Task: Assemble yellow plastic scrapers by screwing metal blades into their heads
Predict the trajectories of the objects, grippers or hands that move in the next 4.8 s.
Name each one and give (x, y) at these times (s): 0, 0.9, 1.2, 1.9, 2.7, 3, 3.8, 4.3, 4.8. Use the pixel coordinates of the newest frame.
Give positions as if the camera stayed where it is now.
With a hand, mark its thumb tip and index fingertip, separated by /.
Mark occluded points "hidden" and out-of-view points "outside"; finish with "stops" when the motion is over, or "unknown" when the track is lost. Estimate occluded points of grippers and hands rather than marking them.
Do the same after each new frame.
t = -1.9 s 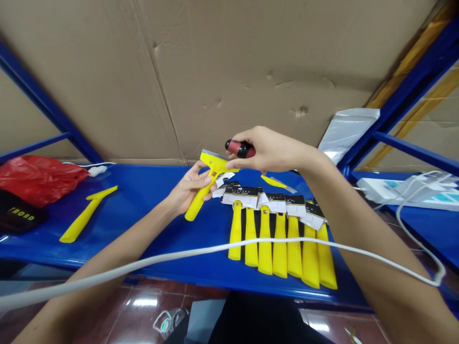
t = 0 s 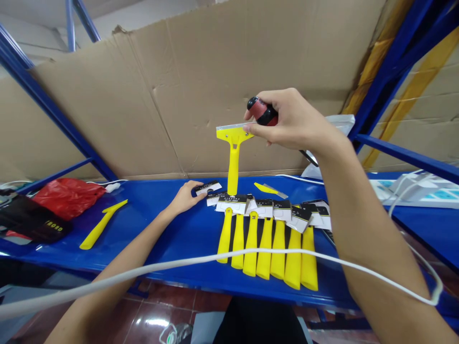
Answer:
yellow scraper with metal blade: (235, 153) (235, 160) (235, 160) (228, 154) (210, 152) (208, 169) (208, 180) (212, 191) (231, 192)
red and black screwdriver: (264, 113) (257, 118) (255, 120) (253, 115) (240, 121) (229, 134) (234, 134) (238, 143) (263, 134)
black and white cardboard sleeve: (208, 188) (205, 186) (203, 185) (206, 181) (214, 175) (213, 172) (213, 161) (209, 165) (235, 164)
left hand: (206, 193)/(204, 186) (204, 193)/(202, 180) (202, 193)/(198, 182) (200, 189)/(202, 189) (202, 191)/(207, 190) (201, 187)/(201, 186) (207, 149)/(218, 164) (229, 168)/(212, 182) (235, 173)/(241, 190)
right hand: (239, 134)/(248, 126) (233, 140)/(245, 130) (232, 141)/(242, 132) (226, 135)/(242, 125) (216, 133)/(224, 126) (213, 145)/(222, 142) (215, 148)/(227, 146) (218, 171)/(221, 153) (242, 161)/(250, 152)

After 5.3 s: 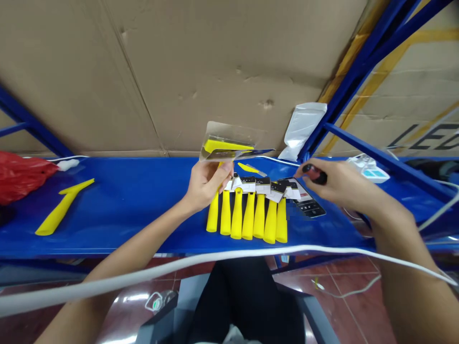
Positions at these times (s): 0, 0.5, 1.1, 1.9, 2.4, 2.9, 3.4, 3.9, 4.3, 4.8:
yellow scraper with metal blade: (221, 167) (221, 174) (220, 178) (228, 196) (227, 197) (223, 196) (232, 167) (217, 176) (188, 201) (200, 201)
red and black screwdriver: (316, 175) (317, 192) (311, 185) (285, 205) (283, 210) (290, 172) (280, 120) (248, 140) (291, 151) (300, 169)
black and white cardboard sleeve: (233, 145) (231, 147) (234, 152) (244, 178) (242, 176) (245, 170) (250, 142) (228, 160) (200, 186) (206, 185)
left hand: (234, 161)/(232, 175) (231, 157)/(228, 164) (232, 156)/(231, 165) (243, 172)/(244, 183) (241, 170)/(242, 182) (241, 168)/(231, 184) (244, 144)/(248, 163) (221, 182)/(219, 160) (193, 199)/(195, 187) (206, 201)/(207, 190)
right hand: (300, 178)/(302, 177) (301, 204)/(318, 197) (291, 189)/(300, 184) (275, 204)/(278, 196) (273, 208)/(273, 202) (263, 175)/(264, 162) (254, 132)/(260, 131) (232, 150)/(241, 149) (274, 155)/(290, 158) (288, 174)/(298, 175)

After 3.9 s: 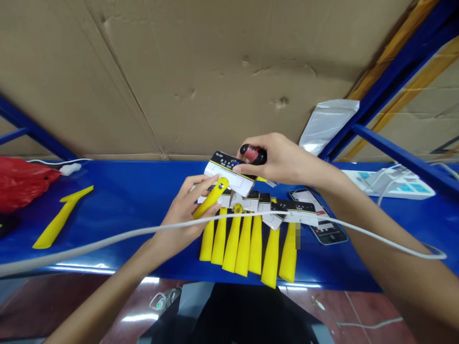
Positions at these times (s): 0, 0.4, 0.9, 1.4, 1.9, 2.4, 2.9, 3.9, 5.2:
yellow scraper with metal blade: (217, 192) (186, 215) (200, 214) (196, 225) stops
red and black screwdriver: (254, 155) (308, 165) (317, 181) (344, 200) (354, 227) (355, 226) (345, 218) (345, 213) (336, 192)
black and white cardboard sleeve: (230, 173) (199, 198) (207, 195) stops
left hand: (220, 205)/(218, 176) (190, 218)/(193, 201) (204, 219)/(206, 204) (194, 217)/(200, 209) (185, 181)/(188, 176) (199, 179)/(200, 176) (197, 180)/(199, 179) stops
right hand: (234, 167)/(245, 165) (286, 168)/(306, 172) (301, 186)/(313, 188) (321, 205)/(337, 203) (330, 233)/(344, 228) (330, 227)/(345, 224) (325, 224)/(336, 217) (329, 217)/(334, 213) (316, 196)/(326, 196)

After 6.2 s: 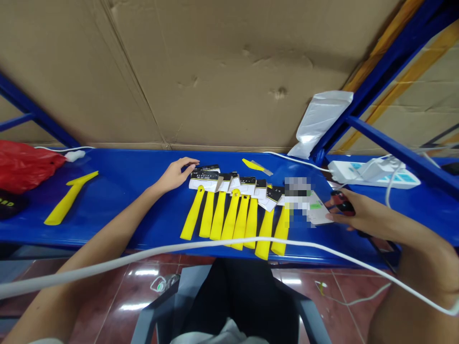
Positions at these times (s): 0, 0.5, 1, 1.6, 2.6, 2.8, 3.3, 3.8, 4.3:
yellow scraper with metal blade: (195, 208) (195, 208) (195, 208) (204, 205) (206, 193) (207, 192) (208, 190) stops
red and black screwdriver: (341, 204) (346, 204) (334, 202) (317, 200) (314, 242) (331, 243) (336, 248) (335, 243) (328, 225)
black and white cardboard sleeve: (204, 181) (204, 181) (204, 181) (210, 180) (214, 171) (214, 170) (218, 168) stops
yellow scraper in card sleeve: (208, 210) (208, 210) (208, 210) (209, 210) (198, 202) (197, 200) (196, 198) stops
yellow scraper in card sleeve: (219, 211) (219, 211) (219, 211) (219, 211) (211, 201) (212, 199) stops
yellow scraper in card sleeve: (232, 212) (232, 212) (232, 212) (232, 212) (221, 204) stops
yellow scraper in card sleeve: (241, 217) (241, 217) (241, 217) (241, 217) (230, 208) stops
yellow scraper in card sleeve: (252, 219) (252, 219) (252, 219) (252, 219) (239, 209) stops
yellow scraper in card sleeve: (265, 228) (265, 228) (265, 228) (266, 228) (249, 216) stops
yellow scraper in card sleeve: (283, 225) (283, 225) (283, 225) (284, 224) (260, 211) stops
left hand: (197, 165)/(200, 163) (196, 165)/(200, 166) (189, 163)/(192, 163) (205, 207)/(207, 193) (203, 187)/(210, 182) (201, 188)/(202, 183) (205, 187)/(213, 180) (205, 187)/(214, 176) (205, 187)/(212, 173)

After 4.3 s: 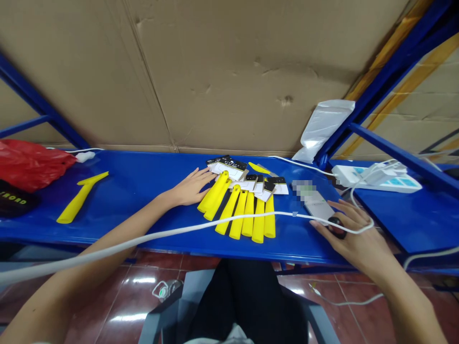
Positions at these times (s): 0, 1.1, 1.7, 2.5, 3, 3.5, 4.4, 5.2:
yellow scraper with metal blade: (217, 188) (216, 188) (216, 188) (213, 190) (219, 188) (227, 189) (225, 185) (225, 185)
red and black screwdriver: (336, 226) (339, 227) (335, 221) (339, 224) (333, 216) (290, 186) (245, 231) (349, 256)
black and white cardboard sleeve: (229, 169) (228, 169) (228, 169) (223, 170) (232, 168) (244, 172) (240, 169) (240, 169)
yellow scraper in card sleeve: (207, 198) (206, 200) (206, 200) (205, 202) (210, 199) (221, 207) (221, 204) (221, 204)
yellow scraper in card sleeve: (218, 198) (217, 199) (217, 199) (217, 201) (219, 201) (233, 198) (233, 189) (233, 189)
left hand: (214, 189)/(219, 175) (213, 187)/(218, 177) (212, 185)/(220, 178) (211, 189)/(216, 180) (217, 188)/(224, 177) (226, 192)/(236, 179) (202, 198)/(209, 185) (91, 197)/(84, 194)
right hand: (314, 223)/(327, 227) (315, 224)/(329, 226) (313, 219)/(324, 219) (316, 221)/(329, 221) (312, 211)/(326, 217) (270, 183)/(282, 185) (239, 232)/(231, 221) (328, 244)/(331, 244)

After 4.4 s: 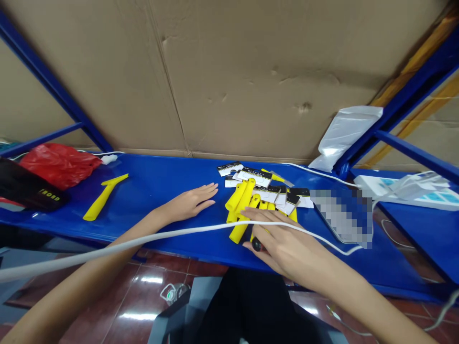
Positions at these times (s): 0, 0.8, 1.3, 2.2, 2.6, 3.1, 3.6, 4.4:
red and black screwdriver: (259, 242) (379, 280) (367, 252) (376, 268) (370, 262) (356, 248) (362, 251) (327, 215)
yellow scraper without blade: (105, 196) (105, 193) (150, 149) (210, 157) (208, 160) (208, 166) (200, 171) (196, 175)
left hand: (214, 204)/(221, 191) (113, 197)/(107, 194) (152, 159)/(151, 147) (215, 160)/(208, 157) (213, 164)/(205, 160) (211, 166)/(208, 159) (206, 162)/(203, 159) (205, 163)/(199, 149)
right hand: (252, 243)/(245, 230) (352, 263)/(357, 264) (343, 243)/(349, 230) (351, 251)/(351, 238) (347, 246)/(349, 243) (335, 237)/(334, 223) (338, 237)/(339, 225) (318, 217)/(332, 224)

